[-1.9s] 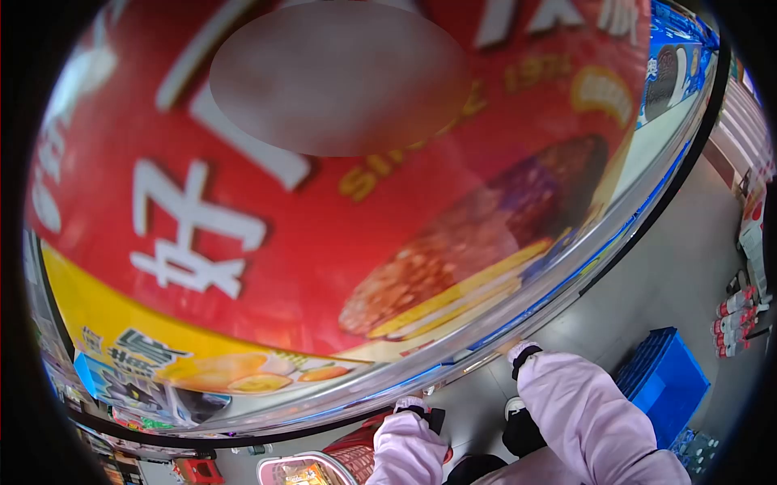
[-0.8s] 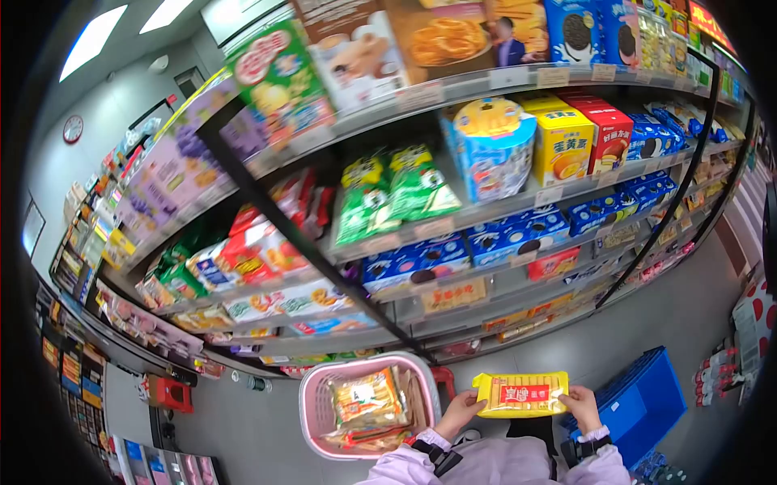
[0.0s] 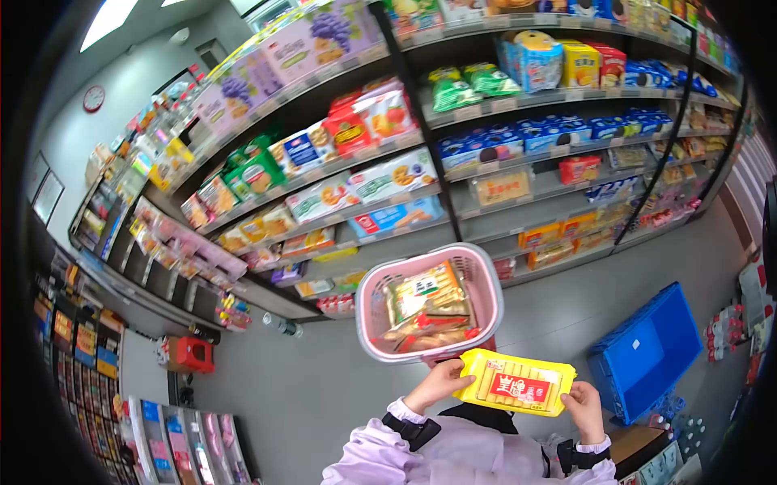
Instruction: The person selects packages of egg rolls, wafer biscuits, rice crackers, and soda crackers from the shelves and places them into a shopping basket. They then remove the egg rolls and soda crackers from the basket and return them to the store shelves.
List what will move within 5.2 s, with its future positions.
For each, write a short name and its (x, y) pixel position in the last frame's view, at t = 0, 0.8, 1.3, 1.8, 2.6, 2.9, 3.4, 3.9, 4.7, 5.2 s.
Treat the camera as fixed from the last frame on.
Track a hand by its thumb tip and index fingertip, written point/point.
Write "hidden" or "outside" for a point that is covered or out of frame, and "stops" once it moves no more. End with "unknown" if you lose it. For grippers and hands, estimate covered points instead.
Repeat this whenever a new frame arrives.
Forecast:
yellow egg roll package: (516, 383) (307, 311) (318, 275) hidden hidden (332, 263) stops
left hand: (475, 380)/(476, 370) (280, 319)/(279, 304) (300, 284)/(299, 276) (310, 265)/(309, 262) (311, 321)/(313, 316) (351, 327)/(356, 316) (495, 396)/(505, 387) (546, 309)/(550, 303) (596, 216)/(592, 212) (600, 194)/(596, 193)
right hand: (563, 397)/(565, 388) (341, 311)/(344, 302) (338, 275)/(339, 270) (346, 264)/(349, 257) (305, 306)/(309, 302) (368, 350)/(369, 340) (526, 430)/(527, 420) (593, 356)/(592, 350) (642, 214)/(640, 213) (634, 187)/(635, 180)

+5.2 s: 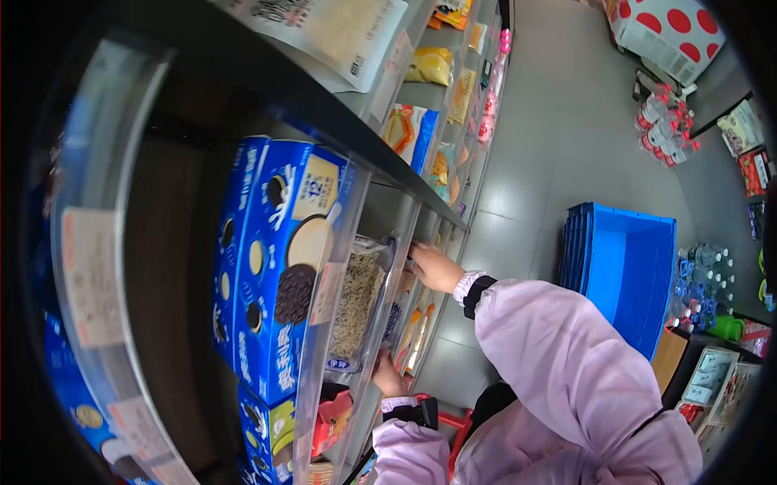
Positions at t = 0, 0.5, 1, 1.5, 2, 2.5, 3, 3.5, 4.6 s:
stacked pair of blue-white wafer packs: (393, 315) (388, 311) (383, 307) (379, 304) (391, 328) (452, 430) outside outside outside
left hand: (381, 349)/(376, 345) (356, 356)/(351, 349) (355, 346)/(349, 339) (352, 341)/(352, 329) (365, 369)/(365, 359) (418, 465)/(420, 457) outside outside outside
right hand: (414, 267)/(403, 249) (378, 251)/(374, 249) (369, 249)/(366, 248) (375, 254)/(374, 240) (405, 291)/(405, 278) (496, 434)/(497, 421) outside outside outside

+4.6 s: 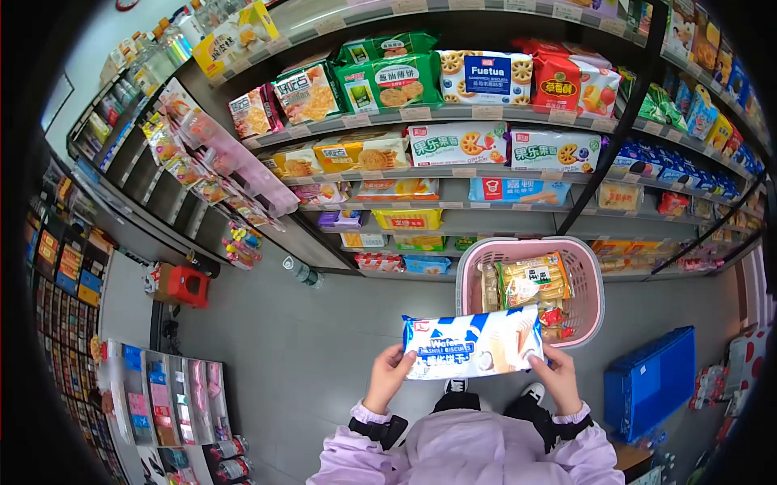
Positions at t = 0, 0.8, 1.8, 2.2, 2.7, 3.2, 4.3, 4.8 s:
stacked pair of blue-white wafer packs: (472, 343) (475, 265) (429, 225) (437, 217) (463, 217) (468, 217) hidden hidden
left hand: (414, 354)/(415, 344) (415, 291)/(420, 295) (392, 233)/(396, 244) (403, 217)/(406, 231) (434, 209)/(437, 221) (438, 211)/(442, 214) (467, 225)/(465, 223) (470, 224)/(467, 219)
right hand: (533, 361)/(533, 347) (526, 258)/(520, 258) (470, 218)/(471, 226) (480, 209)/(480, 217) (506, 205)/(509, 216) (510, 209)/(510, 216) (543, 225)/(542, 221) (535, 227)/(535, 224)

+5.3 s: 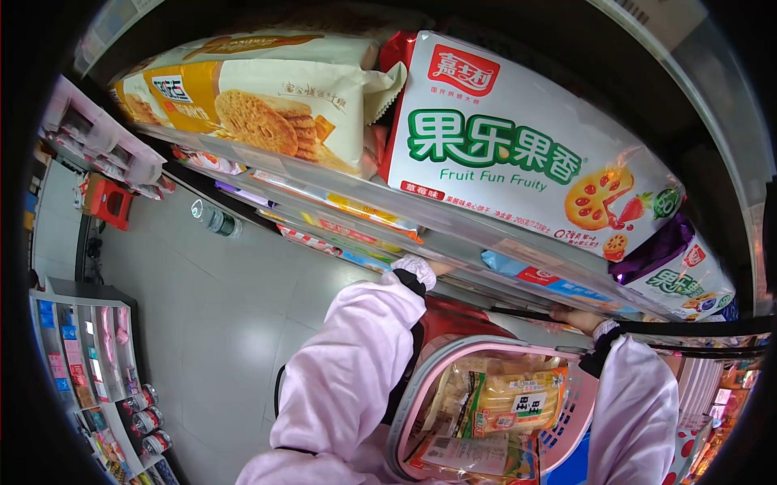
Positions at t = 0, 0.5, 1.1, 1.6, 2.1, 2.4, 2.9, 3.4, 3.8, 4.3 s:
left hand: (462, 261)/(460, 246) (465, 257)/(464, 242) (413, 354)/(407, 316) outside outside outside (636, 473)/(636, 463) (658, 388)/(657, 377) (667, 319)/(666, 308) (671, 304)/(670, 299)
right hand: (552, 317)/(551, 308) (558, 301)/(557, 294) (564, 338)/(568, 326) outside outside outside outside/(631, 484) (639, 433)/(639, 428) (673, 353)/(675, 349) (682, 302)/(682, 298)

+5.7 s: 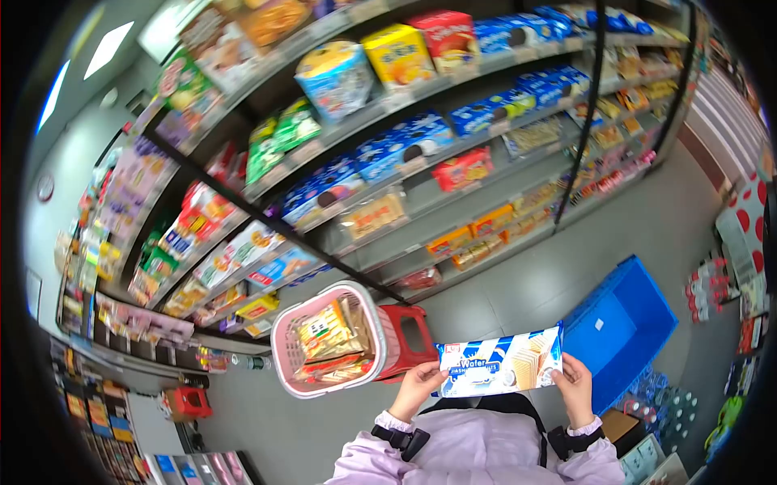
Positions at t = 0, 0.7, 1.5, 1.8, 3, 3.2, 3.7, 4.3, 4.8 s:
single blue-white wafer pack: (500, 363) (277, 418) (241, 318) (255, 299) (311, 285) stops
left hand: (445, 374)/(447, 364) (269, 431)/(266, 423) (230, 339)/(226, 334) (241, 319)/(238, 311) (292, 308)/(293, 296) (288, 304)/(289, 296) (288, 301)/(290, 293) (265, 373)/(268, 362) (276, 393)/(279, 381)
right hand: (553, 374)/(561, 354) (312, 416)/(315, 402) (273, 311)/(272, 298) (287, 293)/(285, 283) (325, 286)/(334, 273) (317, 287)/(327, 273) (323, 287)/(334, 270) (285, 355)/(292, 346) (311, 376)/(314, 364)

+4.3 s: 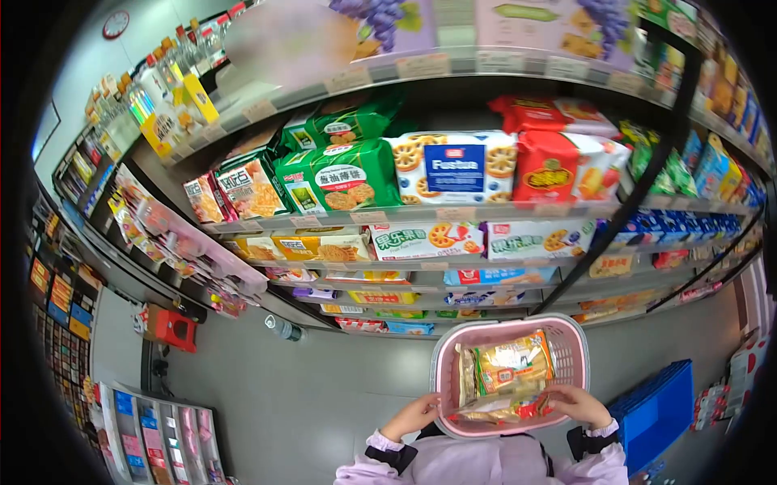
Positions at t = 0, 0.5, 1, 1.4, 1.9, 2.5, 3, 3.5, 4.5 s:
red-edged rice cracker bag: (500, 407) (500, 407) (500, 407) (500, 407) (512, 407) (525, 377) (533, 417) (624, 419) (667, 337)
left hand: (438, 409)/(441, 393) (496, 448)/(496, 430) (483, 452)/(484, 435) (460, 435)/(463, 421) (517, 422)/(519, 395) (525, 403)/(514, 380) (532, 418)/(536, 406) (635, 426)/(636, 411) (685, 322)/(681, 318)
right hand: (551, 402)/(548, 389) (570, 426)/(566, 412) (566, 436)/(564, 423) (561, 443)/(561, 428) (550, 406)/(548, 392) (612, 365)/(622, 329) (592, 442)/(587, 422) (666, 436)/(662, 425) (705, 351)/(700, 351)

